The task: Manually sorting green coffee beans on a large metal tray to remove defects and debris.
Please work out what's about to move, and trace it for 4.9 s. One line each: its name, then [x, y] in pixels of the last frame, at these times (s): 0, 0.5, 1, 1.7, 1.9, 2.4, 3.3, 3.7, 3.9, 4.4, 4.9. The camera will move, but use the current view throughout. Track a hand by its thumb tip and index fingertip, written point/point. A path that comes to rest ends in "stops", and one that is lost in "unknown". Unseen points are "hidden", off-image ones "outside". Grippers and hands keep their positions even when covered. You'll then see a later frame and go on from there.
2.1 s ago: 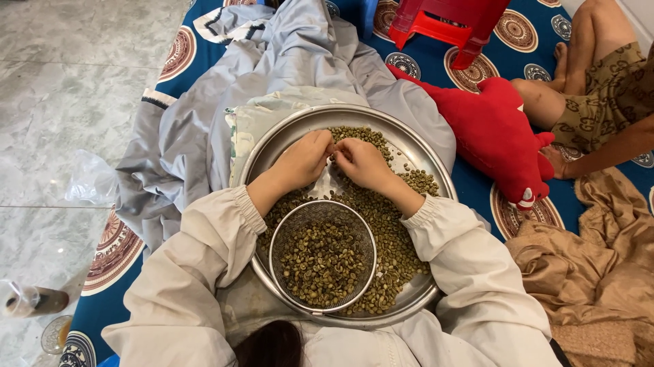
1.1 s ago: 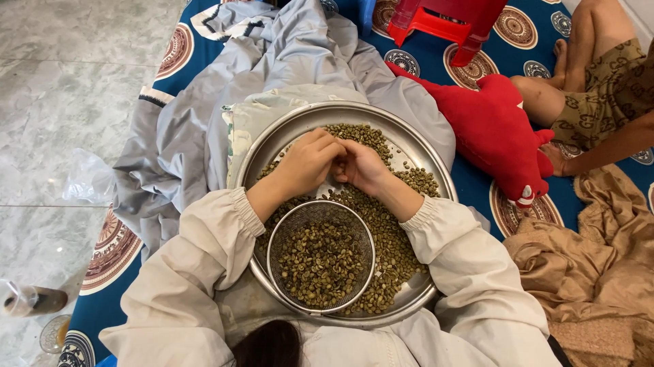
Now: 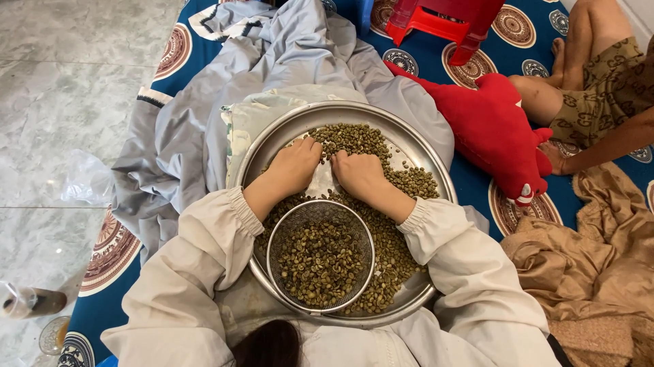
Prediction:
left hand: [308, 160]/[312, 153] [311, 158]/[315, 153] [316, 156]/[312, 151] [317, 154]/[317, 152] [317, 155]/[317, 152] [321, 152]/[317, 147] [320, 145]/[318, 143] [318, 140]/[318, 138] [320, 139]/[318, 137] [313, 127]/[317, 132] [317, 128]/[319, 138]
right hand: [333, 161]/[347, 166] [343, 136]/[353, 155] [339, 166]/[347, 162] [329, 160]/[334, 161] [330, 158]/[332, 157] [350, 138]/[351, 145] [345, 150]/[339, 141] [336, 155]/[330, 149] [336, 155]/[335, 151] [362, 129]/[361, 135] [336, 151]/[329, 148]

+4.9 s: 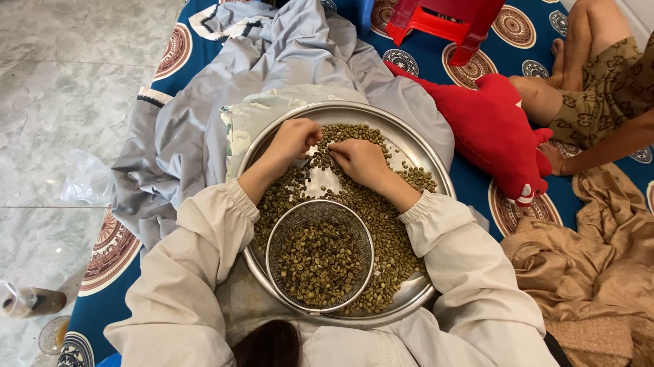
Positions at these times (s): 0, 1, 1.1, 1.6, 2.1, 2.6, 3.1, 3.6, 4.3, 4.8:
left hand: [317, 128]/[319, 138] [312, 152]/[312, 151] [310, 153]/[310, 155] [314, 152]/[310, 148] [316, 129]/[313, 128] [314, 136]/[320, 145] [315, 145]/[315, 144] [316, 148]/[313, 145] [319, 149]/[319, 147] [322, 126]/[321, 135]
right hand: [336, 150]/[329, 147] [331, 152]/[325, 146] [330, 152]/[324, 147] [330, 152]/[328, 148] [341, 133]/[340, 139] [353, 141]/[349, 136] [343, 145]/[342, 138] [343, 142]/[343, 140] [353, 132]/[347, 132] [343, 141]/[340, 137]

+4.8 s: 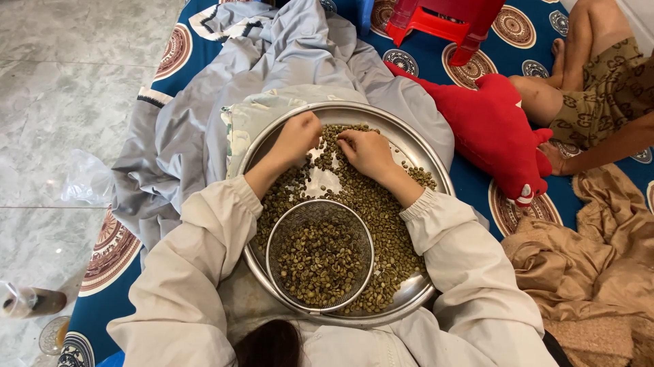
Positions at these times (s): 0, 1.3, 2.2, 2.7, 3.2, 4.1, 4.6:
left hand: [321, 126]/[321, 135] [318, 147]/[317, 145] [320, 129]/[318, 134] [320, 143]/[324, 144] [319, 151]/[319, 150] [316, 157]/[313, 154] [319, 130]/[314, 129]
right hand: [342, 141]/[339, 137] [330, 146]/[328, 140] [344, 130]/[344, 137] [344, 143]/[340, 141] [338, 146]/[335, 144] [344, 155]/[338, 153] [341, 147]/[339, 154]

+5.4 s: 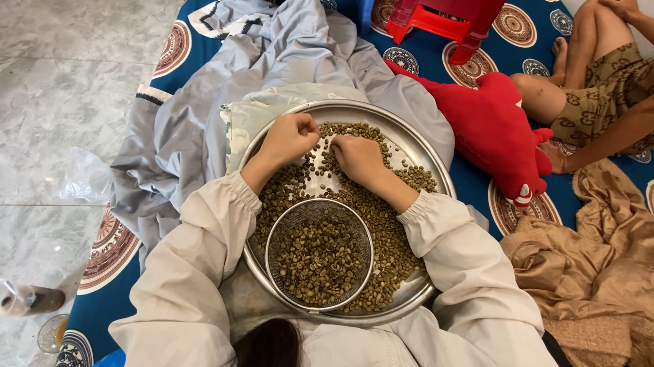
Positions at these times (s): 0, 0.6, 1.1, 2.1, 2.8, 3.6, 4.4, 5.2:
green coffee beans: [356, 194] [357, 201] [368, 169] [355, 195] [357, 194] [357, 192] [362, 203] [364, 208]
left hand: [313, 140]/[316, 140] [296, 163]/[298, 160] [303, 161]/[301, 159] [307, 155]/[303, 151] [296, 154]/[298, 162] [295, 145]/[291, 141] [295, 133]/[277, 164] [301, 179]/[303, 175]
right hand: [336, 145]/[333, 143] [318, 164]/[312, 156] [313, 163]/[314, 160] [323, 156]/[325, 152] [318, 167]/[315, 163] [322, 141]/[318, 144] [309, 162]/[305, 158] [329, 175]/[321, 172]

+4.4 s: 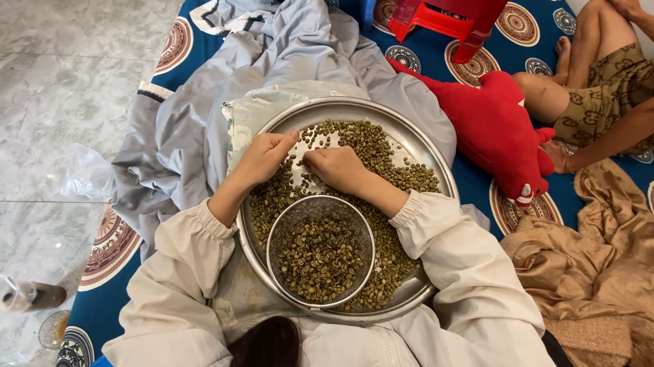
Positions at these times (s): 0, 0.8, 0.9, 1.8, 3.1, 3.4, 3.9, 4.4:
green coffee beans: [362, 202] [364, 206] [366, 208] [361, 204] [367, 211] [357, 199] [357, 189] [356, 193]
left hand: [295, 131]/[277, 162] [301, 178]/[303, 173] [301, 177]/[301, 173] [292, 162]/[297, 173] [318, 174]/[318, 170] [317, 156]/[316, 150] [289, 135]/[291, 138] [313, 129]/[324, 132]
right hand: [309, 160]/[305, 156] [330, 173]/[321, 170] [327, 176]/[319, 171] [342, 176]/[335, 173] [336, 180]/[329, 173] [340, 160]/[337, 160] stops

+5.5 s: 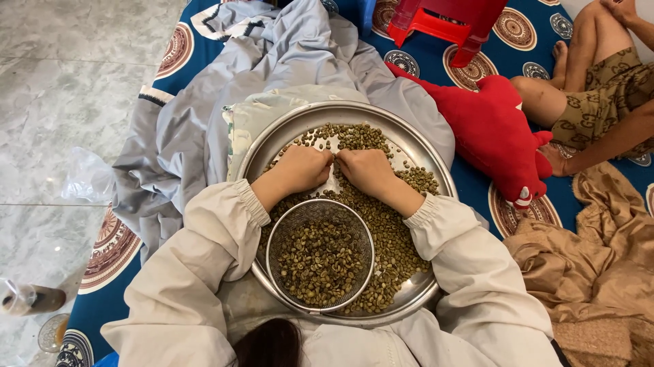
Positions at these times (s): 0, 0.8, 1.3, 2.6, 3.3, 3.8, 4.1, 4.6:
left hand: [326, 169]/[323, 165] [287, 115]/[294, 118] [311, 161]/[309, 160] [320, 120]/[299, 143] [310, 142]/[310, 140] [312, 149]/[312, 148] [314, 145]/[311, 143] [302, 133]/[308, 145]
right hand: [341, 160]/[342, 157] [367, 130]/[361, 138] [338, 158]/[332, 155] [343, 161]/[340, 158] [342, 148]/[335, 144] [359, 131]/[354, 133] [327, 146]/[318, 140] [318, 144]/[318, 139]

